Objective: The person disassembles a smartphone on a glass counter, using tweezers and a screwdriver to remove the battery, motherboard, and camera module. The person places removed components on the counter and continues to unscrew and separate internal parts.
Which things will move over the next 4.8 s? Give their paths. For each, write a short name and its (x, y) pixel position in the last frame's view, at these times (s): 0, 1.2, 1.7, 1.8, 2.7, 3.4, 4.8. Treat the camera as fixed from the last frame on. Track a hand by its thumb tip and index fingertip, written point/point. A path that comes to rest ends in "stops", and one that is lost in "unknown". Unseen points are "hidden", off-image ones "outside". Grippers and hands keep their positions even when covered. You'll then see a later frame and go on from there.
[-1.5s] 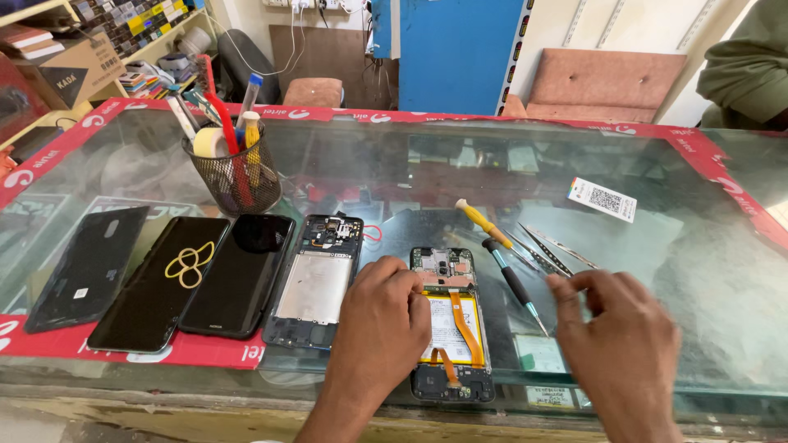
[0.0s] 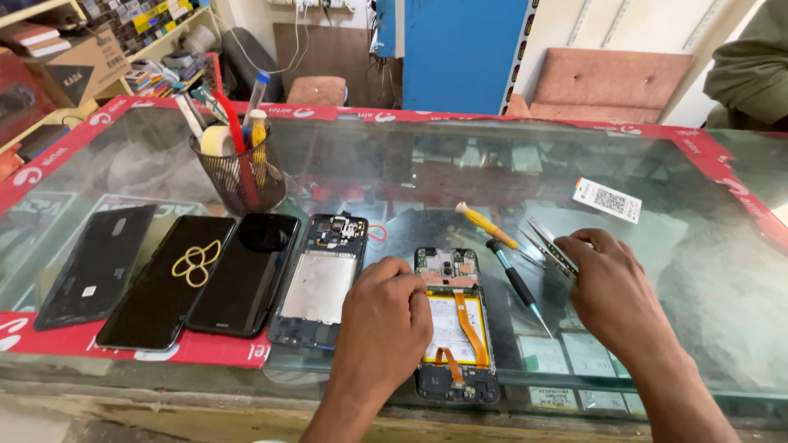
flat silver tweezers: (554, 242) (570, 257) (563, 258) (572, 260) (553, 238) (561, 199) (477, 232)
dark perforated pointed tweezers: (563, 261) (579, 275) (576, 290) stops
left hand: (415, 292)/(420, 298) (435, 310)/(440, 306) (432, 310)/(436, 307) (431, 314)/(436, 310) (438, 336)/(444, 338) (489, 430)/(454, 349) (478, 417)/(450, 354)
right hand: (583, 269)/(563, 233) (609, 281)/(590, 263) (580, 276)/(590, 269) (588, 279)/(595, 269) (580, 264)/(567, 226) (563, 221)/(539, 212) (458, 264)/(454, 257)

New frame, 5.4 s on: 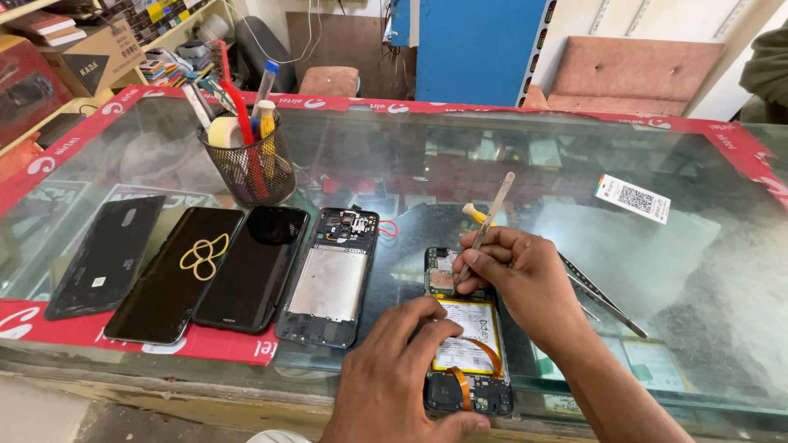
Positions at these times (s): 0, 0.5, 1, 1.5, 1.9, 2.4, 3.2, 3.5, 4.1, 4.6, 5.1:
flat silver tweezers: (485, 226) (486, 227) (482, 229) (482, 234) (482, 230) (479, 227) (499, 223) (510, 221) (504, 224) (498, 222) (544, 228)
left hand: (483, 428)/(448, 328) (476, 428)/(445, 314) (474, 436)/(441, 341) (471, 434)/(440, 347) (465, 429)/(436, 341) (446, 428)/(452, 297) (436, 426)/(450, 295) (432, 399)/(448, 272) (429, 402)/(449, 274) (422, 406)/(449, 267) (431, 404)/(445, 269)
right hand: (472, 253)/(463, 247) (474, 251)/(465, 245) (467, 260)/(463, 254) (474, 256)/(465, 248) (470, 254)/(462, 248) (465, 255)/(457, 247) (478, 243)/(471, 239) (483, 232)/(479, 229) (478, 230)/(474, 230) (472, 232)/(471, 231) (514, 229)/(509, 227)

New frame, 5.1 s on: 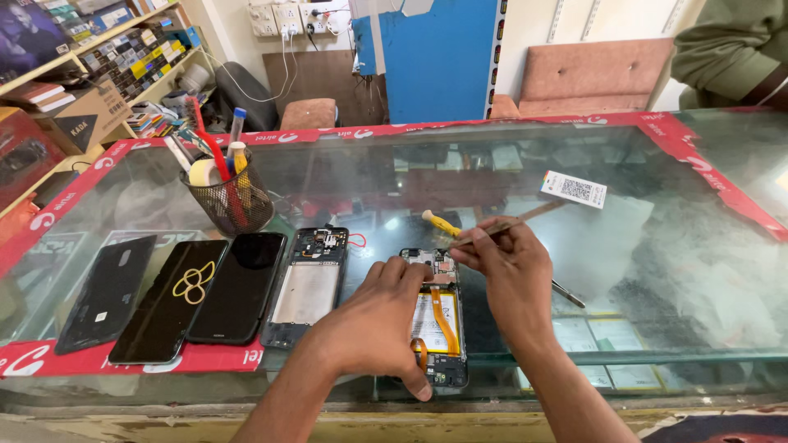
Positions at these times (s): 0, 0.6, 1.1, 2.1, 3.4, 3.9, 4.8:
flat silver tweezers: (505, 225) (540, 263) (539, 284) (551, 324) (561, 286) (550, 281) (518, 290)
opened smartphone with orange flex cables: (433, 319) (439, 321) (444, 320) (453, 321) (448, 323) (447, 323) (443, 313)
left hand: (419, 400)/(421, 274) (452, 422)/(433, 288) (458, 419)/(437, 289) (461, 410)/(441, 293) (459, 415)/(434, 287) (454, 415)/(438, 285) (462, 400)/(440, 271)
right hand: (478, 230)/(474, 228) (507, 271)/(504, 272) (501, 284)/(505, 280) (515, 302)/(512, 306) (533, 279)/(527, 285) (521, 278)/(516, 282) (480, 299)/(481, 306)

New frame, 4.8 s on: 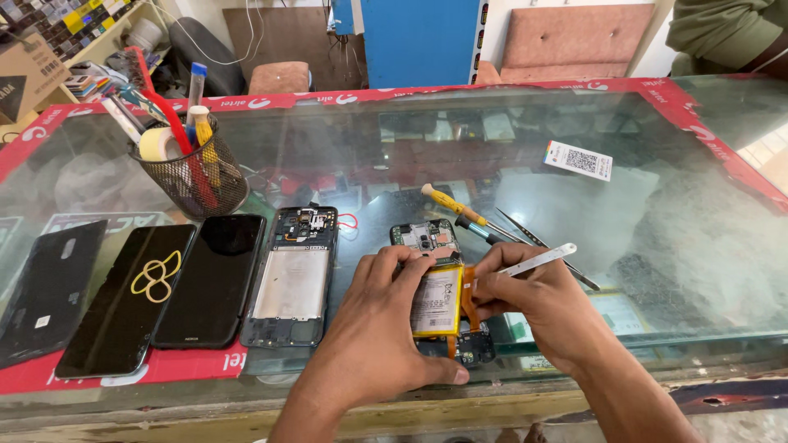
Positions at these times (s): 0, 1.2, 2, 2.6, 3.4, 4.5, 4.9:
flat silver tweezers: (517, 268) (527, 263) (526, 259) (535, 279) (535, 295) (548, 317) (523, 318)
white phone battery with yellow edges: (435, 302) (379, 292) (232, 248) (227, 259) stops
left hand: (462, 385)/(436, 251) (414, 336)/(367, 241) (260, 269)/(220, 211) (453, 346)/(433, 302) (447, 343)/(424, 312) (447, 365)/(424, 338) (439, 383)/(429, 379)
right hand: (477, 279)/(478, 285) (502, 242)/(480, 250) (499, 242)/(479, 252) (491, 281)/(492, 275) (483, 314)/(506, 305) (513, 330)/(513, 320) (509, 354)/(502, 332)

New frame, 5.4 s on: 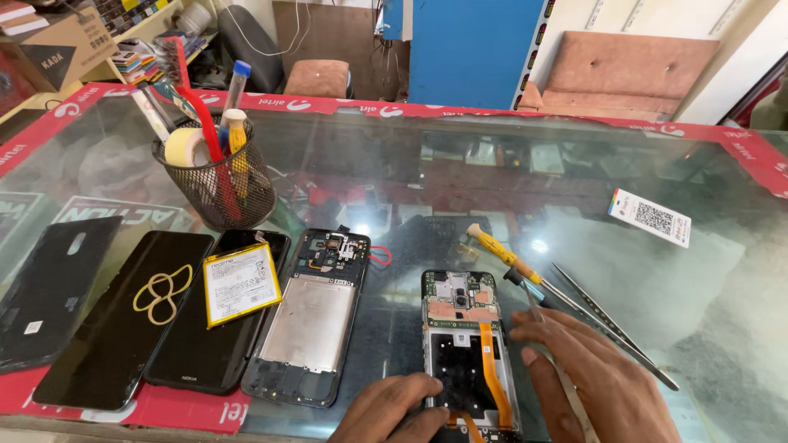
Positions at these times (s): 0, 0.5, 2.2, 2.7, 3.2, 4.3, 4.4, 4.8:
flat silver tweezers: (557, 363) (589, 359) (583, 382) (558, 407) (554, 404) (548, 393) (548, 388) (542, 379)
left hand: (436, 435)/(440, 416) (457, 433)/(450, 415) unknown
right hand: (530, 362)/(525, 330) (547, 354)/(546, 324) (560, 369)/(570, 357) (542, 408)/(542, 389) (544, 412)/(545, 394) (531, 379)/(528, 359) (529, 376)/(523, 352) (514, 361)/(515, 341)

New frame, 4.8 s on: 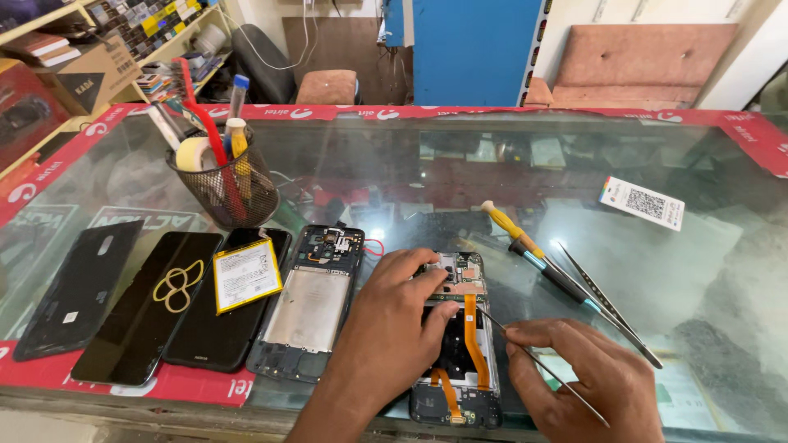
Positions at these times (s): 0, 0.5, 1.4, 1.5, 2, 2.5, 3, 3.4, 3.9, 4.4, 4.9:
flat silver tweezers: (542, 365) (538, 358) (545, 363) (547, 356) (531, 356) (550, 360) (567, 355) (571, 338) (583, 346) (591, 352) (583, 344)
green motherboard with copper shield: (456, 276) (456, 276) (450, 260) (444, 246) (431, 233) (414, 268) (428, 288) (459, 301) (483, 334) (492, 365) (493, 363)
left hand: (452, 308)/(440, 274) (448, 295)/(436, 267) (445, 280)/(431, 259) (439, 272)/(424, 250) (432, 262)/(418, 236) (416, 296)/(405, 259) (439, 323)/(418, 280) (455, 347)/(438, 296) (486, 337)/(431, 260) (469, 338)/(463, 324) (461, 341)/(456, 329)
right hand: (514, 349)/(514, 330) (512, 346)/(513, 328) (512, 338)/(506, 321) (519, 341)/(507, 325) (517, 357)/(501, 329) (537, 351)/(520, 328) (546, 343)/(532, 326) (515, 324)/(537, 321) (523, 335)/(556, 339) (537, 337)/(568, 350) (535, 331)/(554, 341)

